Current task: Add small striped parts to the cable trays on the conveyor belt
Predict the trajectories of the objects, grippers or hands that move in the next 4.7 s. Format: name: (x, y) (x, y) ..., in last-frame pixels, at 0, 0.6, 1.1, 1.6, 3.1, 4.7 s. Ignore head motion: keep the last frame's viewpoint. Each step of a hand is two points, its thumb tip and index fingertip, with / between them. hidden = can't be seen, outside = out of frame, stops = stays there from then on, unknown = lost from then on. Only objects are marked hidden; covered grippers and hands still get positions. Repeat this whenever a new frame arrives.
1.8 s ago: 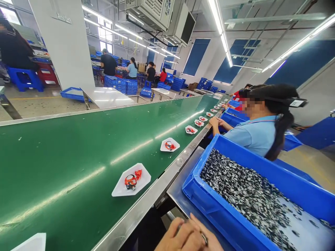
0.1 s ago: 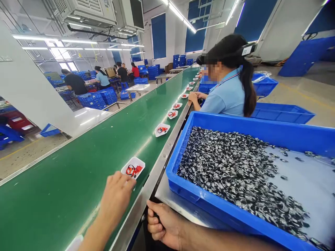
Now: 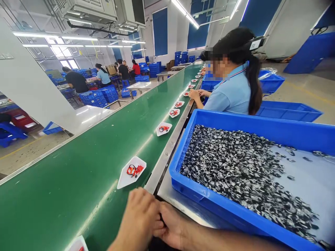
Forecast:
left hand: (155, 203)/(157, 203) (164, 217)/(164, 212) (161, 216)/(165, 212) (163, 223)/(167, 212) (138, 191)/(137, 188) (160, 217)/(165, 209)
right hand: (151, 199)/(154, 207) (154, 199)/(153, 200) (156, 197)/(151, 200) (155, 197)/(155, 204) (154, 194)/(156, 208) unknown

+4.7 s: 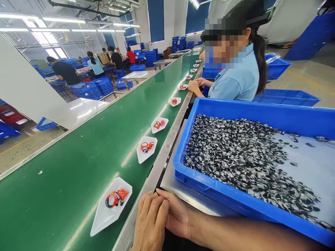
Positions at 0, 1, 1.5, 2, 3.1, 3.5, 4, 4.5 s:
small black-and-white striped part: hidden (134, 170) (129, 182) (129, 182) hidden hidden hidden hidden
left hand: (165, 211)/(170, 202) (136, 170)/(135, 174) (167, 211)/(171, 205) (166, 214)/(169, 202) (123, 185)/(125, 181) (117, 186)/(120, 189) (123, 191)/(123, 197) (167, 208)/(167, 208)

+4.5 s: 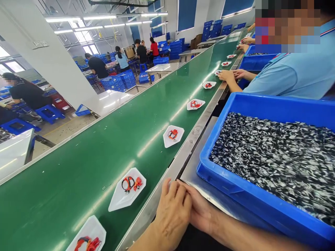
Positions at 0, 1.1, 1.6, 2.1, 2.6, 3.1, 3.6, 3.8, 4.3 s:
small black-and-white striped part: hidden (159, 166) (151, 165) (146, 170) (146, 170) (146, 170) hidden hidden hidden
small black-and-white striped part: hidden hidden hidden hidden hidden hidden hidden (168, 171) (155, 158)
left hand: (187, 199)/(187, 199) (158, 164)/(155, 163) (148, 164)/(148, 166) (185, 198)/(188, 193) (185, 199)/(189, 196) (187, 200)/(191, 192) (182, 188)/(186, 184) (170, 174)/(168, 170) (153, 157)/(151, 159)

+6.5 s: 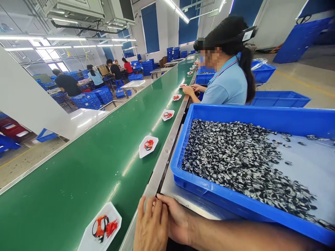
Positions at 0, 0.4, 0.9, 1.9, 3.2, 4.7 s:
small black-and-white striped part: hidden hidden (143, 182) (129, 187) (129, 187) hidden
left hand: (162, 214)/(168, 206) (167, 218)/(173, 209) (142, 182)/(142, 181) (152, 199)/(153, 197) (168, 213)/(172, 212) (165, 218)/(169, 210)

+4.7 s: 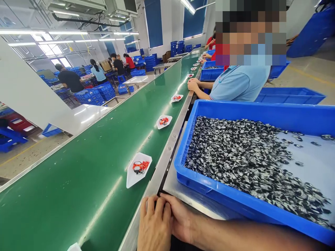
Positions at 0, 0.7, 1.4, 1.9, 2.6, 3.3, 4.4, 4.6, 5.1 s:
small black-and-white striped part: hidden hidden hidden hidden (146, 157) (113, 199) stops
left hand: (167, 214)/(171, 207) (169, 217)/(172, 206) (169, 220)/(173, 208) (171, 216)/(175, 214) (144, 157)/(145, 164) (170, 211)/(170, 209) (169, 214)/(172, 202) (165, 211)/(169, 203) (169, 206)/(170, 204)
right hand: (159, 195)/(157, 199) (159, 194)/(158, 201) (158, 196)/(157, 201) (157, 199)/(157, 206) (158, 196)/(158, 204) (160, 192)/(159, 200) (160, 196)/(160, 199) (158, 198)/(157, 200) (158, 194)/(162, 205)

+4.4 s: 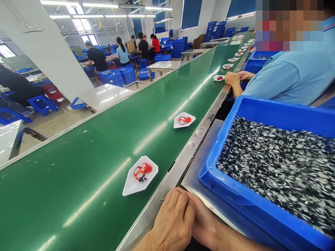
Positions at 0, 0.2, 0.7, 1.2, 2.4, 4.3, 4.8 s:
small black-and-white striped part: hidden hidden hidden hidden (148, 157) (120, 199) (120, 199)
left hand: (193, 213)/(195, 201) (190, 209)/(192, 201) (192, 205)/(191, 202) (191, 208)/(190, 209) (149, 157)/(151, 156) (177, 220)/(180, 220) (182, 225)/(184, 221)
right hand: (179, 189)/(179, 193) (179, 192)/(176, 193) (179, 188)/(180, 200) (178, 197)/(180, 200) (178, 189)/(183, 204) unknown

